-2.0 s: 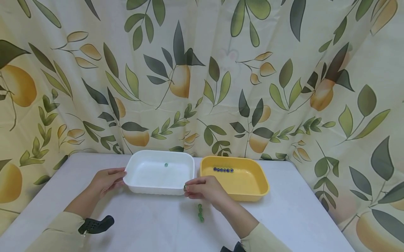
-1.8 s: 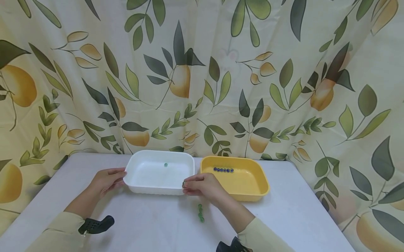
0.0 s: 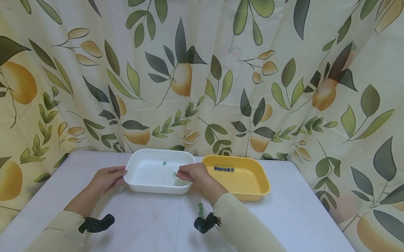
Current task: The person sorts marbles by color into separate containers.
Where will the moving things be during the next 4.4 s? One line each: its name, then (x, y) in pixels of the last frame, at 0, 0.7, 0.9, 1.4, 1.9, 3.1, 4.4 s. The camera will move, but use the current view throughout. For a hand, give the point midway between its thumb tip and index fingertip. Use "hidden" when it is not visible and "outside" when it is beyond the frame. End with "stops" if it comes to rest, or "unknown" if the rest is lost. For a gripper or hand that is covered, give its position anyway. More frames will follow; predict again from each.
right hand: (187, 167) (188, 169) (188, 172) (195, 179) (208, 191) (212, 215) (208, 218)

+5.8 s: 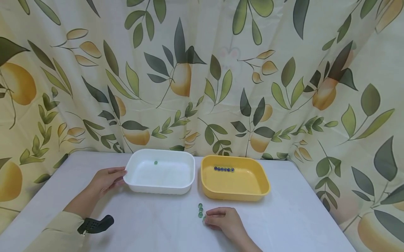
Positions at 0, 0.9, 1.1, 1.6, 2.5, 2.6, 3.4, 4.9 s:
green glass marble: (205, 219) (196, 206) (195, 203) (190, 196) (180, 180) (180, 178) (135, 180) (135, 180)
right hand: (213, 217) (204, 204) (202, 200) (198, 193) (189, 177) (188, 176) (188, 169) (212, 201)

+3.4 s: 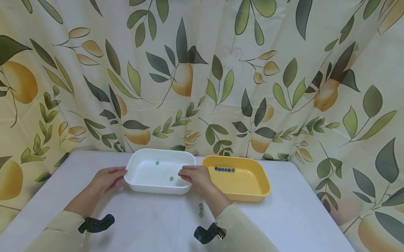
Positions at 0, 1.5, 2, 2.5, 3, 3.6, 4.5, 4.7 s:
right hand: (188, 169) (213, 201) (212, 210) (210, 212) stops

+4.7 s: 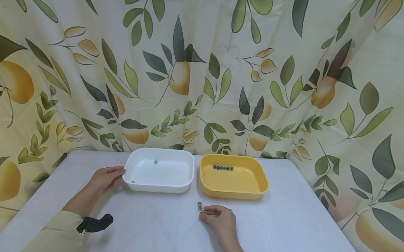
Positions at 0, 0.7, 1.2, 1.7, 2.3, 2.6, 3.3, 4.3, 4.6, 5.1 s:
green glass marble: (202, 212) (195, 209) (187, 194) (178, 182) (173, 175) (167, 176) (146, 177) (146, 177) (146, 177) hidden
right hand: (208, 213) (203, 209) (195, 193) (187, 180) (184, 173) (184, 170) (186, 168) (202, 187) (209, 196) (209, 205)

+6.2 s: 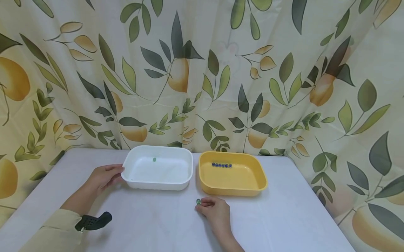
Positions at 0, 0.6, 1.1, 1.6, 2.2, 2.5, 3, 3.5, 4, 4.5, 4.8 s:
green glass marble: (199, 204) (199, 204) (199, 205) (200, 204) (195, 203) (193, 201) (186, 195) (182, 187) (179, 175) (178, 171) (166, 164)
right hand: (204, 205) (205, 205) (205, 206) (206, 205) (204, 201) (201, 200) (195, 195) (190, 186) (188, 176) (187, 172) (188, 170)

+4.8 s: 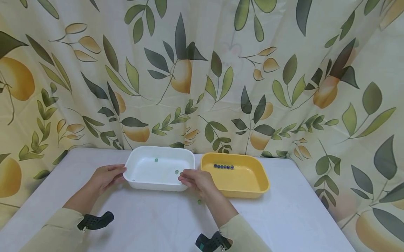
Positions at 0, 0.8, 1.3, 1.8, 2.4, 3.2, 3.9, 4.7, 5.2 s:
right hand: (190, 171) (198, 183) (207, 193) (211, 198) (208, 199) (205, 201) stops

